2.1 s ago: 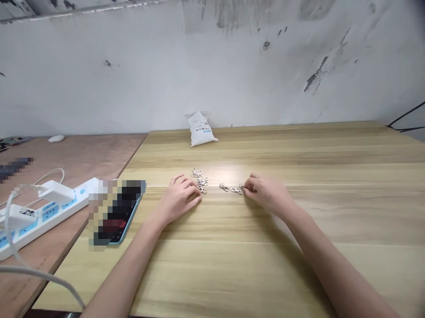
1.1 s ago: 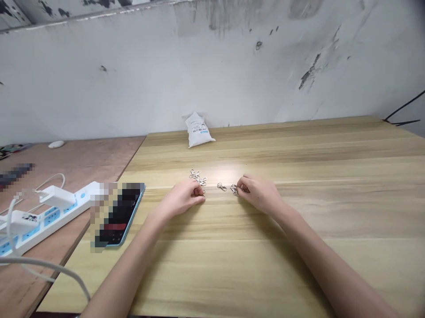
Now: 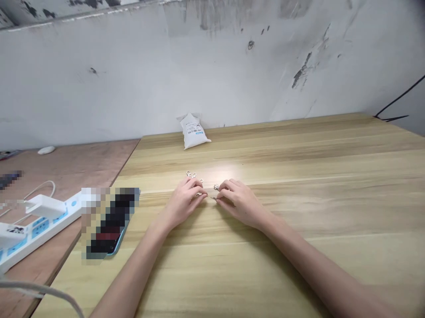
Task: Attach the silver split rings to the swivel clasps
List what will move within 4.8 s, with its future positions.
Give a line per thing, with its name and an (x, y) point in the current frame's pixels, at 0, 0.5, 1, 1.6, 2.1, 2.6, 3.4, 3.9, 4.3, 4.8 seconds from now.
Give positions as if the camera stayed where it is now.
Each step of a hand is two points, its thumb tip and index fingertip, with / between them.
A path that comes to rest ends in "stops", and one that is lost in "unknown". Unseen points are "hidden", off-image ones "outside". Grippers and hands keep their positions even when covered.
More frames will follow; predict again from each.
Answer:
right hand: (219, 197)/(219, 200) (220, 193)/(219, 196) (221, 192)/(221, 196) (221, 194)/(221, 196) (220, 193)/(222, 194) (223, 193)/(221, 195) (219, 197)/(214, 196) (217, 199)/(212, 199) (217, 195)/(213, 190) (219, 197)/(213, 199)

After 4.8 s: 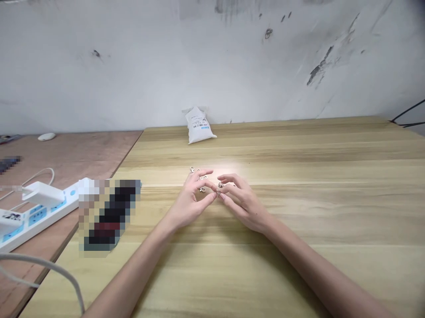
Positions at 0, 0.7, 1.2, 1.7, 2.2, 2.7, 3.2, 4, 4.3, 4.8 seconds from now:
silver swivel clasp: hidden hidden hidden hidden (251, 193) (246, 195) (241, 196) (220, 195) (221, 195) (217, 195)
left hand: (216, 193)/(218, 193) (213, 194)/(215, 197) (213, 196)/(212, 199) (201, 194)/(205, 196) (187, 205)/(188, 209) (207, 200)/(208, 203) (215, 196)/(217, 194) (218, 201)/(214, 203) (218, 205)/(215, 207) (216, 200)/(214, 201)
right hand: (224, 195)/(218, 197) (224, 196)/(221, 198) (221, 198)/(225, 202) (220, 205)/(220, 211) (254, 184)/(253, 188) (260, 194)/(256, 204) (247, 200)/(244, 203) (225, 196)/(221, 196) (224, 194)/(221, 197) (220, 201)/(214, 193)

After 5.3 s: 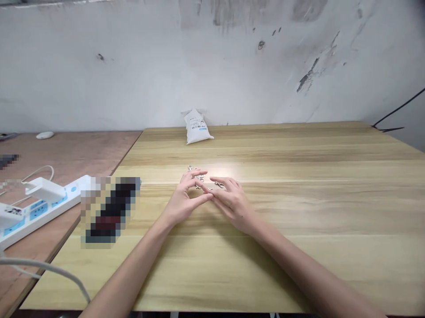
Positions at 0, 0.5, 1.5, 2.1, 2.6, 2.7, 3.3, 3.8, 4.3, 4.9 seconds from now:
silver swivel clasp: (214, 191) (214, 192) (214, 194) (214, 190) (207, 193) (207, 193) (209, 200) stops
left hand: (213, 195)/(209, 193) (211, 195)/(212, 194) (208, 193)/(210, 196) (206, 193)/(208, 196) (199, 189)/(202, 192) (201, 190)/(205, 193) (206, 199)/(207, 202) stops
right hand: (214, 195)/(208, 196) (217, 196)/(209, 195) (216, 196)/(213, 206) (220, 193)/(216, 195) (223, 196)/(217, 203) (221, 197)/(215, 196) (218, 197)/(211, 199) (211, 210)/(212, 215) (213, 204)/(214, 211) (216, 201)/(215, 206)

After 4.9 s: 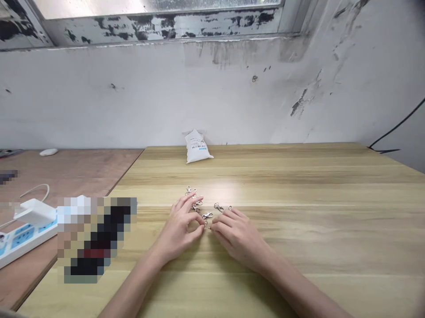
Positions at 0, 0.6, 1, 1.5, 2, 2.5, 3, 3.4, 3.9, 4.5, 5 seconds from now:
silver swivel clasp: (207, 216) (209, 220) (212, 219) (212, 220) (211, 220) (213, 219) (215, 230) (218, 232) (217, 231) (217, 226) (222, 227)
silver split ring: hidden hidden hidden hidden hidden (212, 217) (214, 219) (216, 225) (217, 225) (212, 224) (204, 224)
left hand: (201, 224)/(203, 228) (204, 216)/(205, 219) (207, 218)/(212, 220) (208, 219)/(215, 221) (205, 219)/(212, 221) (208, 218)/(210, 221) (209, 219)/(214, 220) (211, 222)/(214, 226) (211, 224)/(215, 229) (210, 225)/(209, 232) (198, 225)/(198, 231)
right hand: (216, 227)/(214, 233) (219, 221)/(220, 228) (215, 223)/(209, 218) (215, 223)/(209, 229) (216, 222)/(214, 229) (214, 219)/(213, 227) (214, 219)/(211, 228) (217, 223)/(215, 235) (220, 219)/(219, 234) (225, 224)/(222, 231) (223, 223)/(223, 227)

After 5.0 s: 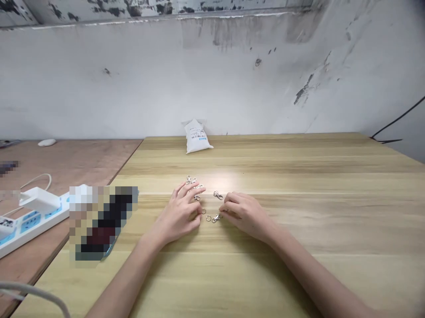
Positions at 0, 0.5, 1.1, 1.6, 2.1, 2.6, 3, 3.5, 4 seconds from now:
left hand: (198, 212)/(198, 217) (210, 214)/(214, 214) (205, 205)/(208, 206) (214, 199)/(216, 204) (211, 199)/(212, 201) (212, 197)/(210, 206) (213, 198)/(213, 203) (215, 199)/(213, 204) (214, 196)/(215, 201)
right hand: (221, 209)/(222, 214) (221, 196)/(220, 193) (222, 201)/(222, 203) (221, 202)/(219, 204) (217, 201)/(215, 203) (217, 201)/(211, 201) (218, 201)/(219, 210) (219, 199)/(218, 205) (219, 199)/(214, 198)

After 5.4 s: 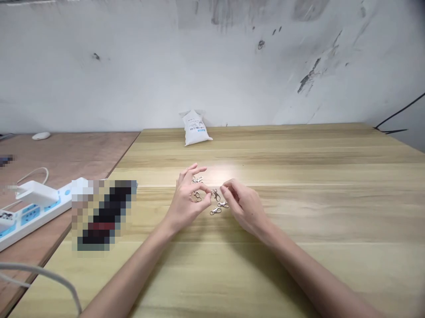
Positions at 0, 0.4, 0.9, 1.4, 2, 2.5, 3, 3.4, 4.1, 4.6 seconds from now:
silver swivel clasp: (216, 194) (213, 190) (215, 192) (221, 203) (223, 205) (223, 205) (223, 205) hidden hidden hidden
silver swivel clasp: hidden hidden hidden hidden (226, 197) (228, 198) (220, 196) (217, 199) (211, 235) (217, 235)
left hand: (210, 193)/(211, 198) (207, 192)/(208, 196) (207, 190)/(211, 194) (198, 198)/(196, 203) (199, 194)/(205, 193) (204, 202)/(209, 204) (218, 199)/(219, 200) (215, 196)/(216, 198) (213, 226)/(215, 223) (212, 221)/(213, 228)
right hand: (223, 189)/(223, 193) (218, 194)/(220, 201) (213, 198)/(218, 196) (216, 202)/(217, 207) (233, 195)/(233, 199) (236, 193)/(235, 199) (221, 195)/(217, 198) (222, 193)/(213, 194) (225, 189)/(222, 195) (223, 191)/(221, 197)

